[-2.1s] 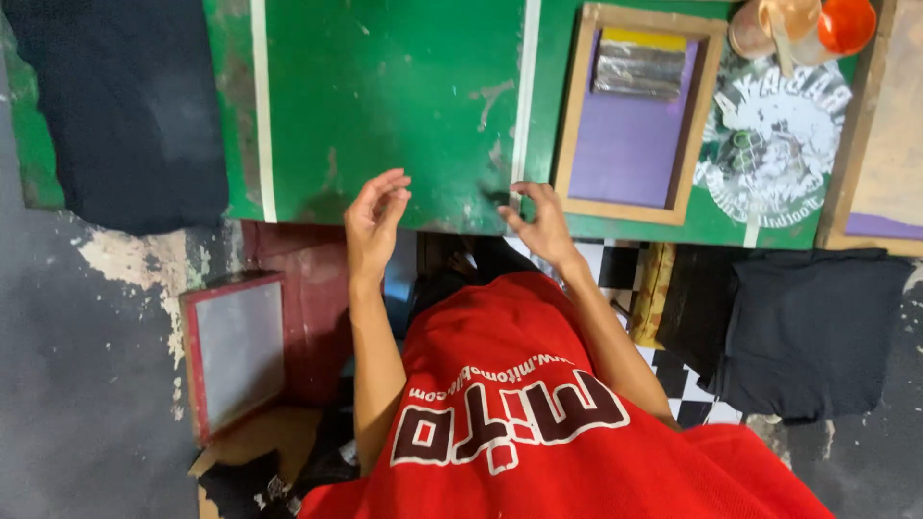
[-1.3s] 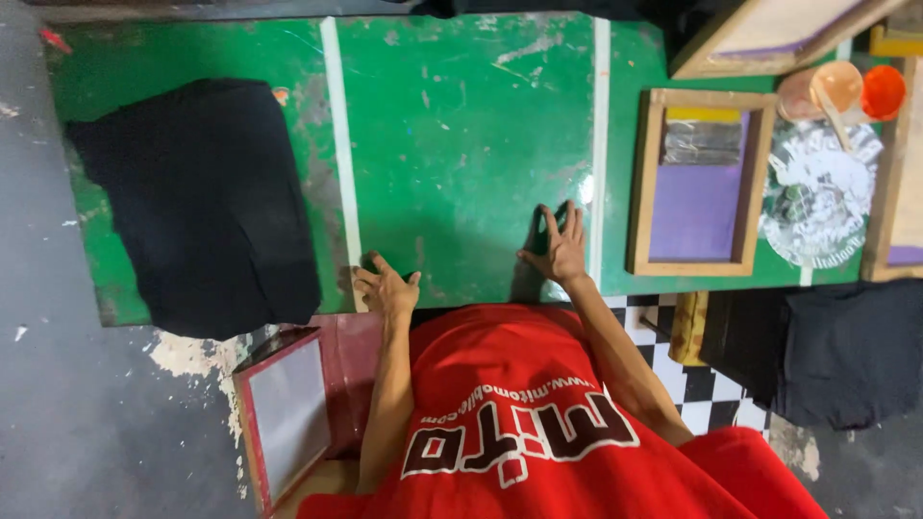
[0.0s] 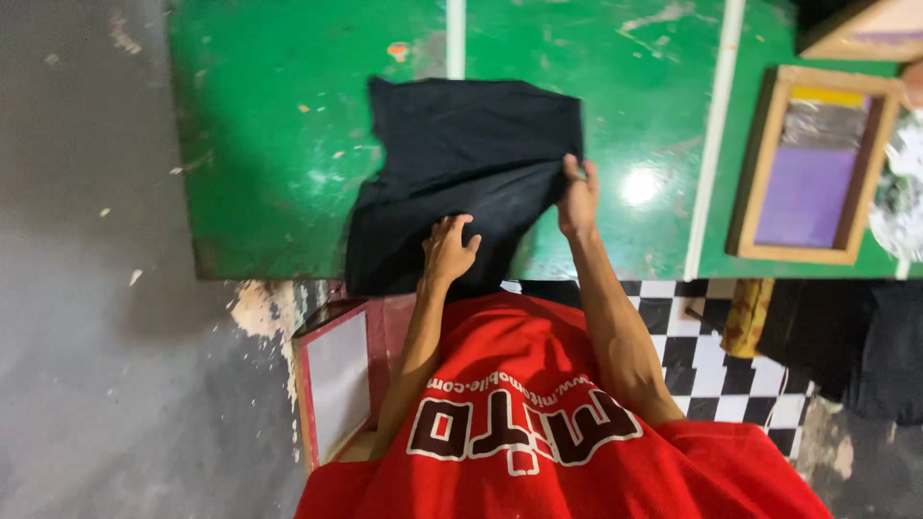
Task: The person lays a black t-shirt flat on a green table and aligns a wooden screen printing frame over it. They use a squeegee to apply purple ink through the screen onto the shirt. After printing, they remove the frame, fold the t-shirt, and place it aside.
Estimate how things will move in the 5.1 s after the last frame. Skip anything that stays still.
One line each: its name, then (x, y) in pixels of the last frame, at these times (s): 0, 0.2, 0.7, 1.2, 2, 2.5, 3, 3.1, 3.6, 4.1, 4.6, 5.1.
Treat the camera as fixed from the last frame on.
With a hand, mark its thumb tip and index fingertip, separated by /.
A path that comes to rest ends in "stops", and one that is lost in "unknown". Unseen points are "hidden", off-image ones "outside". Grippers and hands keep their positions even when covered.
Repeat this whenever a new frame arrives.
black t-shirt: (454, 173) (537, 175) (540, 208) (525, 218) (605, 102) (549, 171) (549, 196) (539, 193) (517, 180) (494, 186) (513, 207) (560, 227)
left hand: (479, 239)/(470, 221) (500, 247)/(496, 224) (527, 241)/(505, 211) (477, 212)/(466, 202) (520, 160)/(507, 169) (492, 266)/(482, 276) (536, 276)/(514, 235) (524, 264)/(501, 229) (469, 201)/(476, 162) (512, 226)/(503, 232) (559, 213)/(551, 229) (706, 304)/(721, 269)
right hand: (568, 152)/(582, 157) (626, 223)/(626, 228) (621, 216)/(633, 206) (637, 199)/(651, 183) (813, 186)/(839, 194) (595, 324)/(601, 316) (545, 179)/(544, 160) (552, 179)/(548, 156) (521, 229)/(526, 222) (508, 259)/(515, 263) (582, 308)/(592, 315) (698, 295)/(695, 298)

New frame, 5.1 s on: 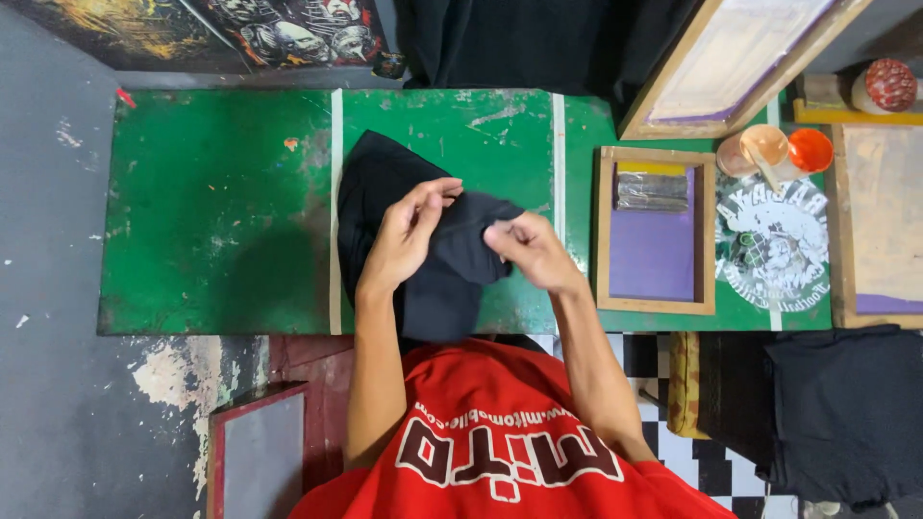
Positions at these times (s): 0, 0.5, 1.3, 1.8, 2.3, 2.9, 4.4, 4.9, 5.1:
black t-shirt: (440, 252) (425, 211) (382, 195) (425, 185) (461, 128) (439, 174) (474, 211) (447, 167) (464, 193)
left hand: (439, 193)/(460, 181) (401, 160)/(417, 142) (329, 97)/(337, 99) (420, 98)/(424, 77) (424, 148)/(428, 144) (424, 167)/(401, 133) (427, 191)/(474, 199) (384, 186)/(404, 171) (416, 186)/(395, 199)
right hand: (490, 236)/(488, 239) (489, 161)/(485, 146) (463, 212)/(475, 232) (456, 222)/(480, 237) (465, 190)/(513, 62) (431, 195)/(425, 146) (505, 234)/(490, 242) (533, 189)/(489, 159) (432, 215)/(451, 231)

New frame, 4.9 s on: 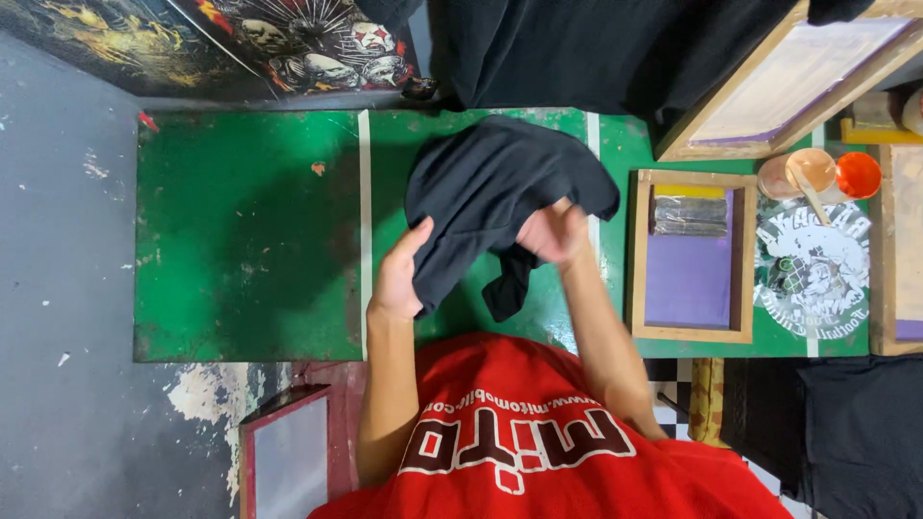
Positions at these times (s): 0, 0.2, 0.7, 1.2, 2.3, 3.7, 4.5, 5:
black t-shirt: (490, 195) (503, 218) (496, 207) (492, 208) (500, 240) (477, 261) (500, 260) (531, 257)
left hand: (432, 219)/(450, 202) (463, 218)/(434, 225) (463, 222)/(447, 201) (454, 223)/(436, 212) (438, 299)/(454, 274) (397, 267)/(411, 273) (460, 319)/(473, 306) (514, 322)/(519, 319)
right hand: (575, 214)/(529, 182) (469, 238)/(485, 252) (454, 243)/(482, 231) (481, 229)/(507, 228) (553, 304)/(551, 273) (467, 284)/(483, 270) (460, 321)/(454, 315) (535, 321)/(538, 320)

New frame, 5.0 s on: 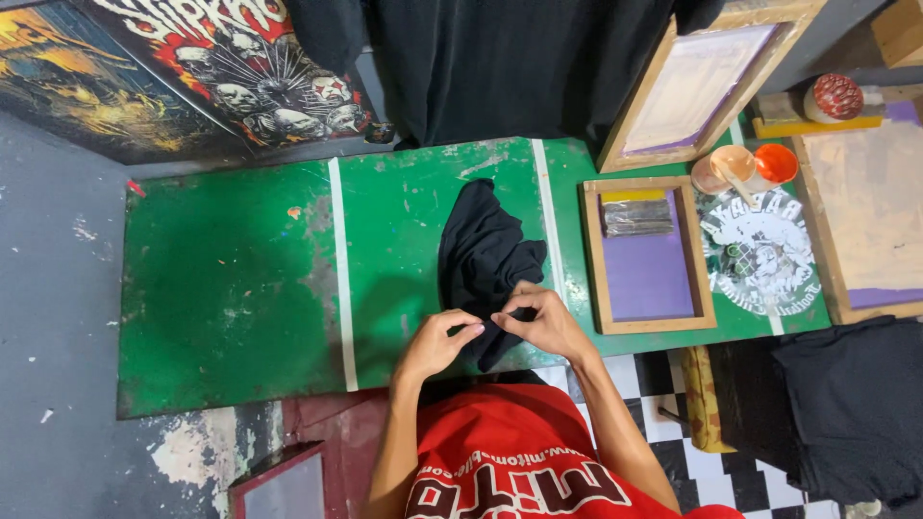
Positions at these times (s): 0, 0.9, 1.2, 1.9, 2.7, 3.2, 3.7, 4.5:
black t-shirt: (487, 267) (505, 271) (512, 278) (497, 259) (500, 274) (476, 272) (505, 270) (489, 247)
left hand: (481, 329)/(486, 326) (514, 322)/(510, 278) (489, 297)/(497, 294) (512, 309)/(521, 303) (441, 248)/(448, 239) (397, 197)/(398, 185) (504, 262)/(489, 195) (467, 269)/(465, 213)
right hand: (495, 323)/(499, 322) (520, 315)/(518, 317) (544, 261)/(538, 251) (520, 287)/(557, 267) (536, 240)/(539, 233) (485, 276)/(486, 266) (491, 232)/(486, 229) (495, 266)/(491, 267)

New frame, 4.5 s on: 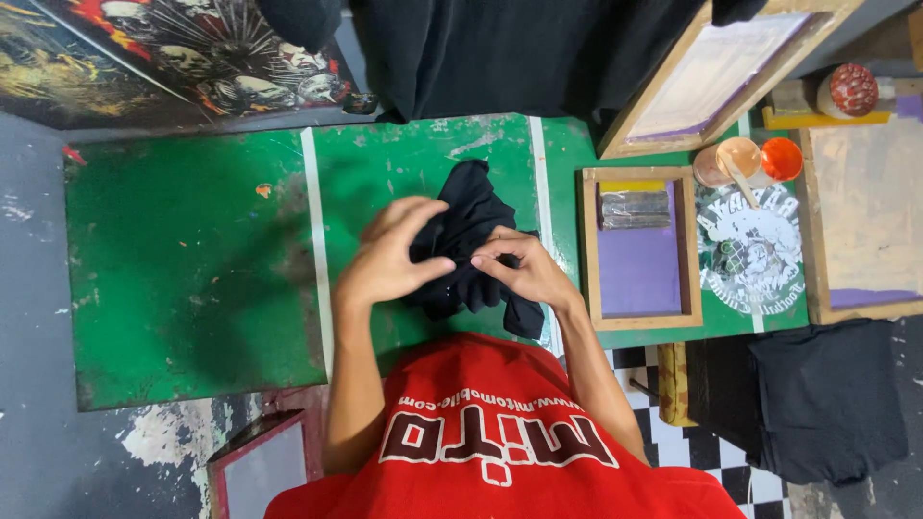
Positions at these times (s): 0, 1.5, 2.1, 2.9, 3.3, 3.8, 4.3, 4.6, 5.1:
black t-shirt: (469, 242) (453, 259) (459, 260) (461, 262) (459, 256) (438, 247) (439, 243) (443, 244) (448, 240)
left hand: (444, 267)/(444, 206) (427, 268)/(432, 276) (451, 284)/(450, 294) (438, 259)/(434, 266) (418, 248)/(416, 268) (458, 291)/(457, 270) (471, 305)/(469, 285) (467, 287)/(484, 286) (475, 289)/(474, 289)
right hand: (474, 263)/(470, 264) (472, 277)/(472, 279) (473, 313)/(473, 311) (494, 271)/(495, 276) (487, 276)/(481, 276) (462, 275)/(454, 276) (494, 287)/(488, 285) (492, 264)/(511, 258) (483, 281)/(483, 281)

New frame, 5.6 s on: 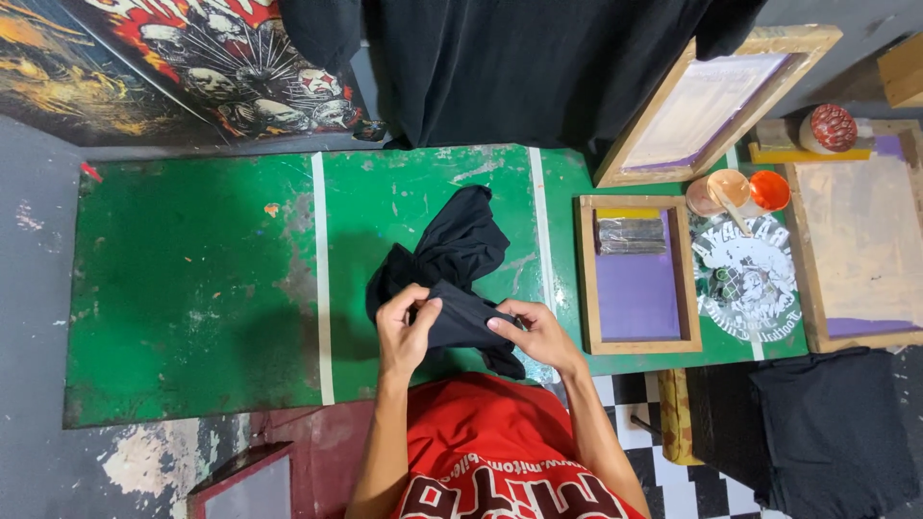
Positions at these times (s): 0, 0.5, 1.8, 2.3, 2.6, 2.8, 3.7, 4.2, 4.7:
left hand: (439, 300)/(438, 302) (484, 342)/(480, 325) (485, 328)/(490, 272) (461, 303)/(466, 261) (476, 305)/(469, 304) (429, 287)/(420, 289) (486, 308)/(476, 312) (491, 316)/(485, 317) (489, 338)/(474, 354)
right hand: (489, 324)/(490, 328) (490, 330)/(486, 333) (496, 301)/(506, 314) (496, 307)/(508, 316) (495, 307)/(508, 316) (506, 305)/(518, 314) (503, 307)/(513, 318) (501, 309)/(513, 319) (508, 331)/(517, 339)

